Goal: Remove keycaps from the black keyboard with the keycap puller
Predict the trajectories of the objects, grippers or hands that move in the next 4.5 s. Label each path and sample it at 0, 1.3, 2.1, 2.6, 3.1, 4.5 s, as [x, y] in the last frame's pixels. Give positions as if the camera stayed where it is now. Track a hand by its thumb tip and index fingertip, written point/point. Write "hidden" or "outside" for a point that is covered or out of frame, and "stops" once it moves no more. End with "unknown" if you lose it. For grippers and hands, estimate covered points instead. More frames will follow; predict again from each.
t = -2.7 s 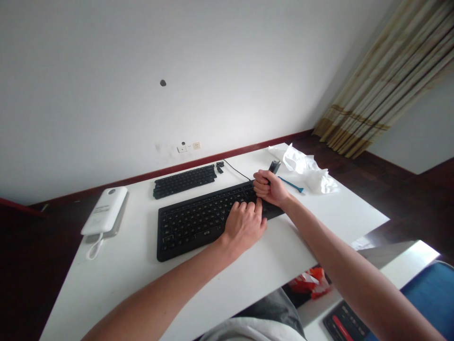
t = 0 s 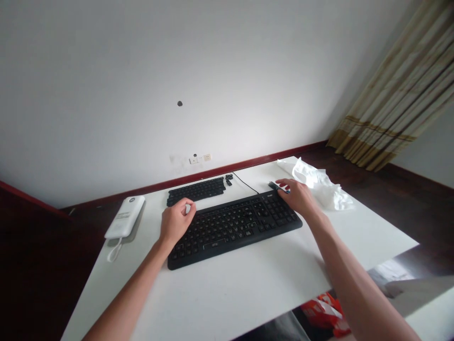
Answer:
right hand: [280, 191]/[274, 185] [239, 184]/[235, 181] [238, 182]/[235, 181] [238, 182]/[235, 184] [240, 184]/[238, 183] [238, 185]/[235, 186]

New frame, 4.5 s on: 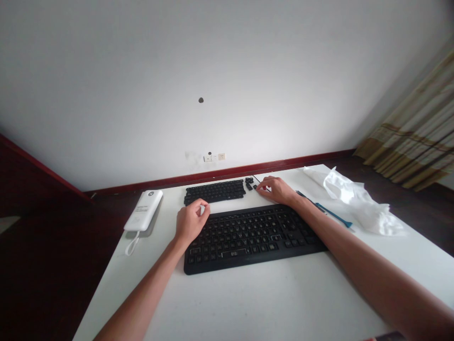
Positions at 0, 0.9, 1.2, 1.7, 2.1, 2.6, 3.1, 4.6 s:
right hand: [260, 189]/[256, 191] [260, 186]/[257, 188] [260, 185]/[257, 187] [292, 224]/[288, 221] [293, 219]/[289, 221] [257, 179]/[258, 181] [260, 188]/[257, 188] [258, 182]/[258, 182]

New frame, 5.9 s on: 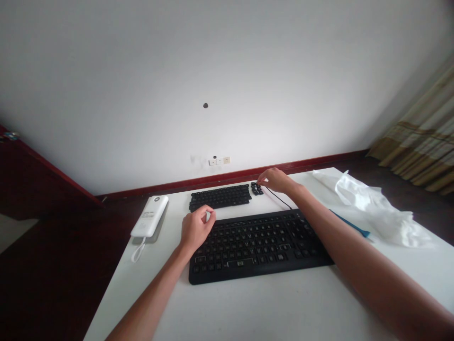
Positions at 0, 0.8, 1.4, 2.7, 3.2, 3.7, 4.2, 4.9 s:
right hand: [260, 182]/[258, 185] [261, 184]/[258, 187] [262, 184]/[257, 187] [259, 188]/[255, 189] [267, 196]/[267, 192] [265, 187]/[251, 186] [264, 187]/[251, 186] [264, 185]/[246, 182]

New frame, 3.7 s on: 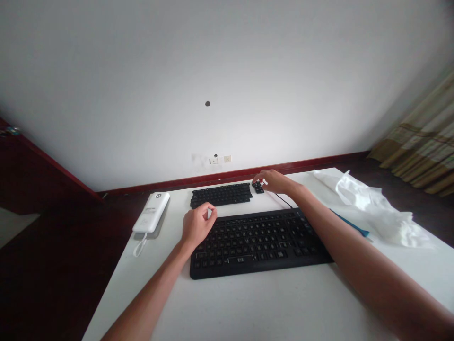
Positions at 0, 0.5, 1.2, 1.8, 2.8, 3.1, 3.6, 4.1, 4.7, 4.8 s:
right hand: [266, 185]/[252, 184] [264, 185]/[252, 184] [264, 183]/[247, 180] [264, 182]/[246, 178] [263, 180]/[252, 184] [262, 179]/[251, 181] [260, 175]/[256, 176] [256, 176]/[253, 177] stops

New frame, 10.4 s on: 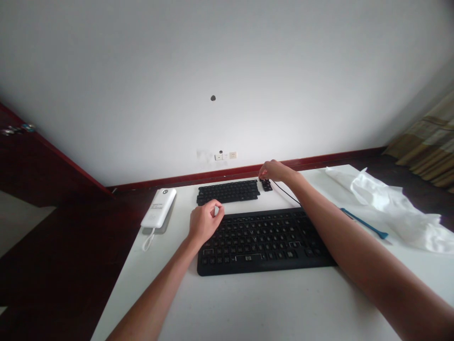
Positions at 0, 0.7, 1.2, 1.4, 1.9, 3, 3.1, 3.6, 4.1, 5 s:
right hand: [264, 177]/[260, 179] [264, 174]/[258, 178] [265, 176]/[260, 180] [267, 176]/[261, 179] [270, 177]/[267, 176] [270, 175]/[268, 175] [272, 171]/[269, 172] [272, 185]/[271, 182] [273, 184]/[267, 183] [318, 184]/[315, 186]

